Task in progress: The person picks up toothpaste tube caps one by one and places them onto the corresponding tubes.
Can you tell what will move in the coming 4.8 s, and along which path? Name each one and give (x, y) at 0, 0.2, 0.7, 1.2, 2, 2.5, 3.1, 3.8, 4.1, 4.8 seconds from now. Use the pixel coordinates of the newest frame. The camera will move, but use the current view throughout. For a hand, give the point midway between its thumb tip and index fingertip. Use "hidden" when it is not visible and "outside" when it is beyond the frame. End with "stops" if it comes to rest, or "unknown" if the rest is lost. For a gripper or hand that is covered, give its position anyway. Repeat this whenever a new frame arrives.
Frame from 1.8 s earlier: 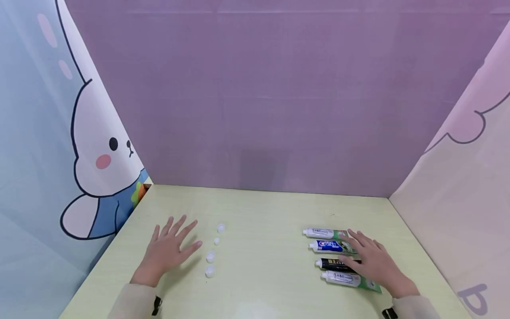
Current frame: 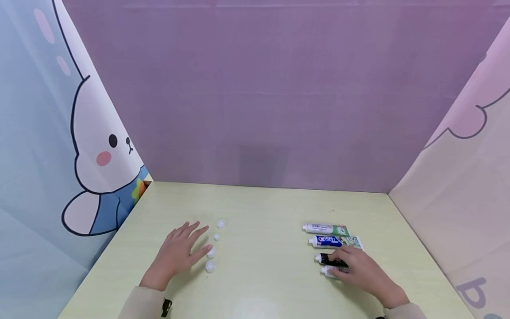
white and green toothpaste tube: (338, 272) (341, 272) (342, 274) (337, 272) (327, 266) (308, 261) (300, 258) (293, 256) stops
left hand: (207, 238) (208, 238) (210, 238) (211, 239) (210, 241) (212, 247) (214, 261) (210, 269) (210, 269) (213, 263)
right hand: (328, 267) (329, 271) (328, 276) (322, 273) (313, 264) (295, 260) (285, 257) (279, 253) (281, 259) (280, 259)

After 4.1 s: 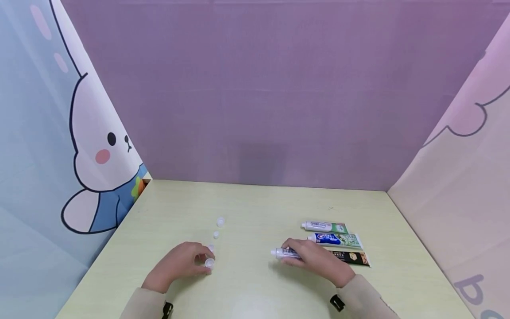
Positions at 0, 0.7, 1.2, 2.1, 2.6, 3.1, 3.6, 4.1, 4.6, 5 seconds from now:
white and green toothpaste tube: (294, 254) (294, 255) (292, 252) (288, 252) (285, 252) stops
white toothpaste cap: (210, 263) (212, 257) (217, 253) (235, 246) (244, 247) (253, 247) (257, 248) (259, 247) stops
left hand: (210, 267) (213, 261) (217, 256) (237, 246) (245, 249) (254, 249) (259, 251) (259, 250) stops

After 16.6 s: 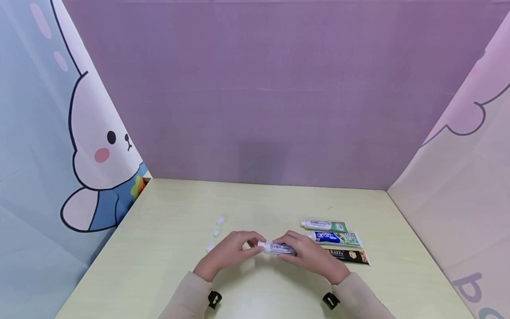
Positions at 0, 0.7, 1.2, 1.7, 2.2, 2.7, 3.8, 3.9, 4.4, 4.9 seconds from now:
white and green toothpaste tube: (284, 249) (281, 251) (276, 249) (271, 254) (267, 258) (266, 263) stops
white toothpaste cap: (261, 245) (258, 245) (249, 244) (244, 249) (241, 256) (240, 260) stops
left hand: (264, 247) (264, 249) (255, 247) (249, 253) (246, 260) (245, 265) (246, 264) (246, 263) stops
right hand: (274, 251) (274, 253) (283, 254) (282, 259) (279, 263) (277, 267) (280, 264) (281, 263) (297, 253) (315, 251)

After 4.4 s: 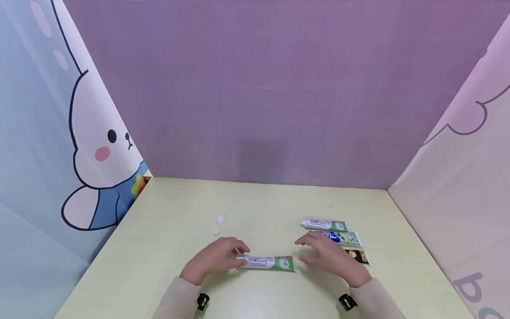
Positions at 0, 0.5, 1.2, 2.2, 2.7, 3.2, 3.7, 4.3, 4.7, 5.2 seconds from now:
black toothpaste tube: (353, 253) (353, 253) (338, 255) (337, 251) (334, 248) (327, 245) (313, 246) (302, 246) (298, 245) (294, 244)
left hand: (246, 259) (244, 258) (241, 256) (239, 254) (238, 252) (230, 245) (211, 239) (210, 246) (211, 248) (213, 242)
right hand: (297, 252) (315, 250) (330, 255) (328, 252) (327, 248) (317, 245) (304, 245) (292, 247) (288, 247) (285, 246)

